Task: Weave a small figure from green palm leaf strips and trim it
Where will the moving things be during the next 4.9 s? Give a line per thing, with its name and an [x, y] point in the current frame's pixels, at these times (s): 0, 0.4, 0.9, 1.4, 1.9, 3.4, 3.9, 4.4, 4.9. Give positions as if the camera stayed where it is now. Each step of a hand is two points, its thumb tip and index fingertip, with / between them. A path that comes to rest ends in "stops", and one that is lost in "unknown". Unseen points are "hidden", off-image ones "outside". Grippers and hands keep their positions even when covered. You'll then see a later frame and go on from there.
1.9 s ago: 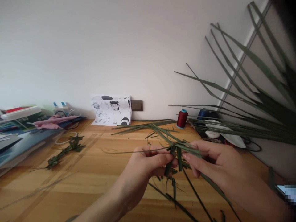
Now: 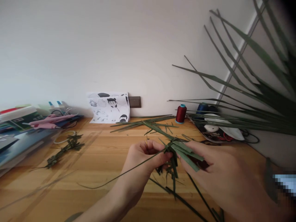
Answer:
woven palm leaf figure: [172, 148] [171, 149] [171, 146] [171, 147] [171, 147] [169, 141] [171, 143] [173, 144] [173, 145]
left hand: [174, 152]/[169, 156] [173, 154]/[171, 155] [174, 152]/[169, 147] [174, 154]/[170, 149] [173, 153]/[170, 150] [169, 146]/[169, 147] [170, 148]/[169, 146] [172, 149]/[167, 148] [172, 151]/[165, 149]
right hand: [186, 154]/[181, 159] [184, 153]/[180, 160] [186, 151]/[179, 153] [190, 153]/[183, 157] [188, 152]/[180, 155] [178, 146]/[174, 149] [176, 147]/[176, 159] [179, 147]/[180, 157] [177, 146]/[179, 156]

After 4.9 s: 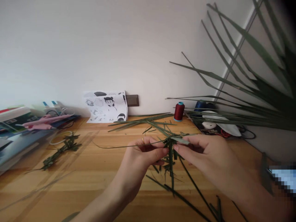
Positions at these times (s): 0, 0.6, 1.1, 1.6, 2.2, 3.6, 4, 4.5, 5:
woven palm leaf figure: [170, 143] [170, 143] [169, 144] [168, 144] [170, 141] [163, 137] [159, 138] [158, 138] [155, 136]
left hand: [169, 149]/[162, 148] [169, 150]/[167, 151] [167, 147]/[165, 144] [167, 146]/[168, 148] [167, 147]/[170, 148] [166, 143]/[169, 144] [165, 145]/[167, 147] [165, 144]/[164, 144] [163, 141]/[161, 140]
right hand: [175, 144]/[176, 154] [177, 147]/[177, 156] [175, 145]/[176, 156] [176, 146]/[171, 151] [176, 145]/[168, 148] [178, 141]/[172, 145] [177, 142]/[173, 142] [179, 140]/[178, 145] [174, 135]/[174, 139]

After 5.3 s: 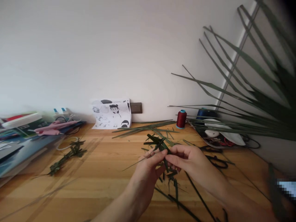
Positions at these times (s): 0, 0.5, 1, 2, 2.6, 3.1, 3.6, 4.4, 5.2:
woven palm leaf figure: [161, 146] [169, 162] [171, 161] [159, 151] [156, 148] [157, 149] [157, 149] [170, 170] [166, 154]
left hand: [167, 152]/[166, 150] [162, 146]/[162, 141] [174, 161]/[172, 161] [164, 147]/[161, 151] [161, 143]/[159, 145] [162, 144]/[160, 147] [163, 144]/[161, 147] [175, 166]/[172, 167] [173, 160]/[171, 155]
right hand: [166, 155]/[167, 160] [181, 162]/[190, 173] [177, 150]/[179, 147] [183, 156]/[175, 155] [191, 155]/[184, 155] unknown

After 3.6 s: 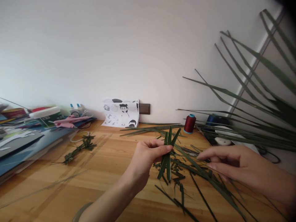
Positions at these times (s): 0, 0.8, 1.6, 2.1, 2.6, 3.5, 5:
woven palm leaf figure: [168, 150] [182, 172] [176, 156] [178, 154] [181, 156] [182, 156] [180, 152]
left hand: [174, 146]/[172, 149] [186, 169]/[183, 170] [183, 163]/[181, 158] [185, 161]/[181, 160] [188, 166]/[184, 164] [189, 166]/[185, 165] [184, 160]/[183, 158]
right hand: [204, 162]/[197, 158] [253, 193]/[234, 184] [198, 177]/[195, 175] [200, 168]/[198, 171] [200, 167]/[192, 167] [202, 166]/[193, 167] [198, 165]/[190, 163]

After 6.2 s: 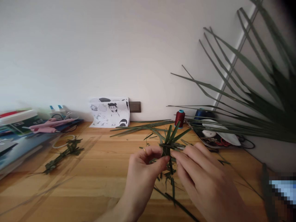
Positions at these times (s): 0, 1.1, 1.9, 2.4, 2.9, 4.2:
left hand: [170, 157]/[169, 153] [172, 156]/[172, 155] [172, 158]/[171, 158] [174, 161]/[174, 159] [174, 162]/[174, 161] [171, 157]/[170, 158]
right hand: [180, 160]/[171, 155] [180, 154]/[171, 154] [180, 153]/[173, 156] [184, 154]/[175, 156] [185, 159]/[174, 158] [183, 157]/[174, 158]

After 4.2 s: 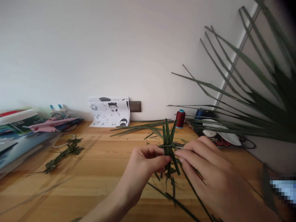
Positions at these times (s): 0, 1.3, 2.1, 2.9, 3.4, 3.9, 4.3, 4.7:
woven palm leaf figure: [168, 148] [161, 146] [166, 150] [169, 154] [168, 153] [162, 148] [158, 147] [160, 152]
left hand: [171, 157]/[171, 158] [166, 149]/[167, 154] [169, 152]/[166, 154] [172, 155]/[172, 160] [174, 159]/[174, 161] [164, 150]/[164, 152] [157, 150]/[159, 152] [158, 155]/[158, 157]
right hand: [184, 157]/[175, 157] [181, 158]/[174, 156] [172, 157]/[168, 156] [166, 162]/[168, 165] [167, 167]/[170, 167] [169, 160]/[170, 160] [185, 143]/[180, 142] [197, 163]/[192, 166]

